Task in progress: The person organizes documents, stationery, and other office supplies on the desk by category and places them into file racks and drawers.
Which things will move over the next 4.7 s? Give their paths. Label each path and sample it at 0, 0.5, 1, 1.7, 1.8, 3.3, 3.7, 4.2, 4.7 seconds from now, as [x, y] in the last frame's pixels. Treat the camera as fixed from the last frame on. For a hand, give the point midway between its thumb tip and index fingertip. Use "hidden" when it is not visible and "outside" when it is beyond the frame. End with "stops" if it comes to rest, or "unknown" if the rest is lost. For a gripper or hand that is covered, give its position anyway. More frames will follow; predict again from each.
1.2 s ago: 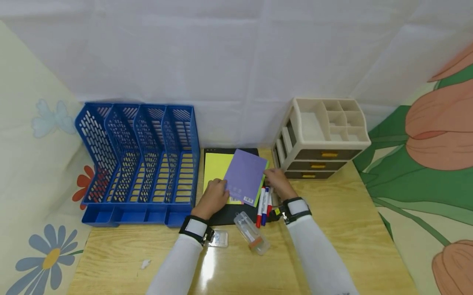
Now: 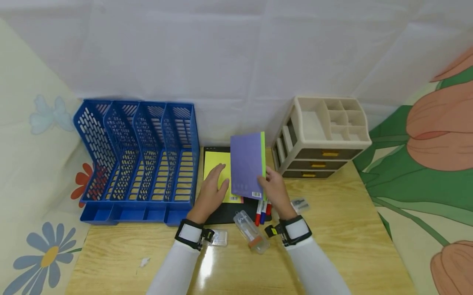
purple notebook: [248, 166] [239, 163] [228, 167] [212, 165] [209, 164] [178, 145] [184, 143] [187, 145] [188, 146]
left hand: [237, 171] [237, 160] [230, 160] [218, 167] [216, 168] [182, 146] [190, 145] [194, 143] [196, 143]
right hand: [268, 170] [257, 174] [244, 188] [267, 193] [271, 193] [306, 200] [309, 201] [305, 202] [303, 203]

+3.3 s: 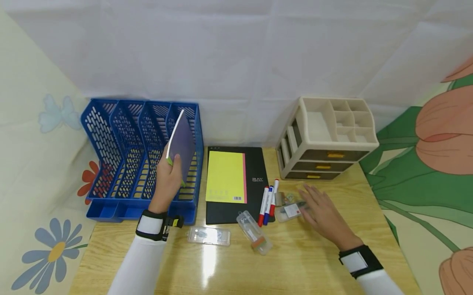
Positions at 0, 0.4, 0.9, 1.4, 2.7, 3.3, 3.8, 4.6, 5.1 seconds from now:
purple notebook: [182, 145] [189, 142] [192, 143] [194, 145] stops
left hand: [185, 146] [193, 144] [198, 143] [200, 143] [203, 169] [226, 185] stops
right hand: [310, 202] [313, 203] [309, 203] [307, 204] [293, 194] [276, 182] [266, 181] [259, 185] [254, 185]

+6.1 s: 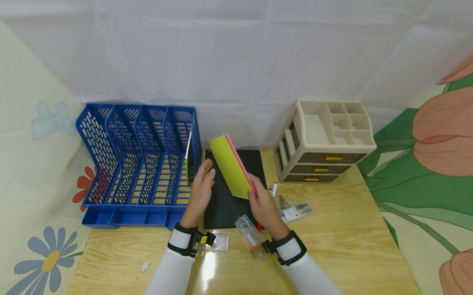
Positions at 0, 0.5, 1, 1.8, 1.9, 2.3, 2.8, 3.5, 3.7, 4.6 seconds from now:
yellow notebook: [232, 167] [218, 169] [217, 173] [203, 177] [199, 179] [182, 186] [163, 182] [168, 163] [170, 160] [177, 148]
left hand: [220, 164] [220, 162] [218, 168] [208, 183] [204, 184] [186, 192] [170, 185] [175, 160] [176, 157] [184, 148]
right hand: [256, 182] [246, 193] [241, 204] [268, 199] [272, 198] [283, 199] [279, 197] [266, 192] [263, 191] [257, 194]

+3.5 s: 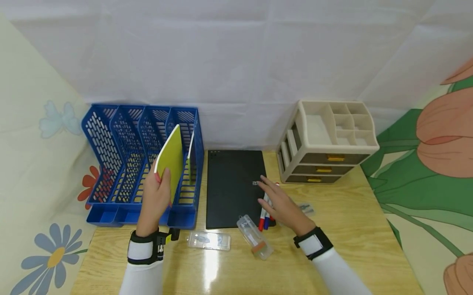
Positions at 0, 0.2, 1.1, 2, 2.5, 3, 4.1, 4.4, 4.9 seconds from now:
yellow notebook: [171, 162] [173, 160] [179, 148] [187, 146] [188, 151] [189, 155] stops
left hand: [177, 159] [179, 157] [187, 148] [193, 146] [195, 151] [193, 162] [223, 192] stops
right hand: [268, 192] [265, 191] [259, 194] [262, 192] [264, 192] [262, 193] [260, 194] [265, 195] [264, 198]

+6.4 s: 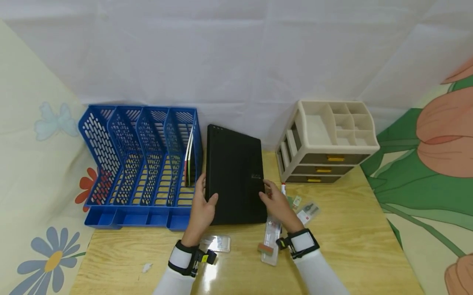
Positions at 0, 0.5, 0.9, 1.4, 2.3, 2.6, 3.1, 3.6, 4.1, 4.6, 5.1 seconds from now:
black folder: [235, 176] [237, 167] [241, 168] [236, 176] [223, 179] [210, 181] [173, 186] [138, 188] [107, 193] [97, 184] [99, 168]
left hand: [220, 182] [214, 181] [212, 182] [216, 173] [209, 190] [196, 193] [163, 197] [131, 201] [104, 210] [96, 208] [110, 194]
right hand: [271, 186] [274, 174] [280, 174] [280, 178] [279, 187] [286, 188] [297, 192] [303, 197] [306, 200] [307, 202] [305, 207]

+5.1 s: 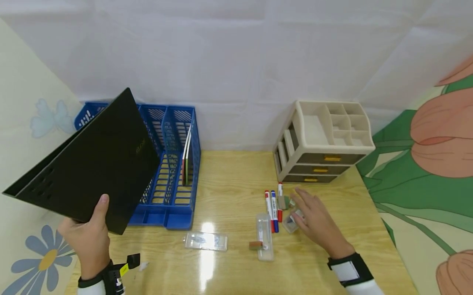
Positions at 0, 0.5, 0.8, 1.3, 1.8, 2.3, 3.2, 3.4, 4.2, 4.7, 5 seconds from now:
black folder: [96, 166] [108, 146] [121, 140] [135, 140] [145, 148] [149, 152] [152, 153] stops
left hand: [107, 193] [123, 176] [132, 166] [149, 164] [157, 170] [159, 174] [165, 176] [164, 177] [154, 196] [200, 206] [216, 210]
right hand: [302, 207] [289, 208] [280, 207] [271, 205] [270, 206] [272, 207] [280, 208] [281, 208] [294, 200] [312, 186] [331, 178]

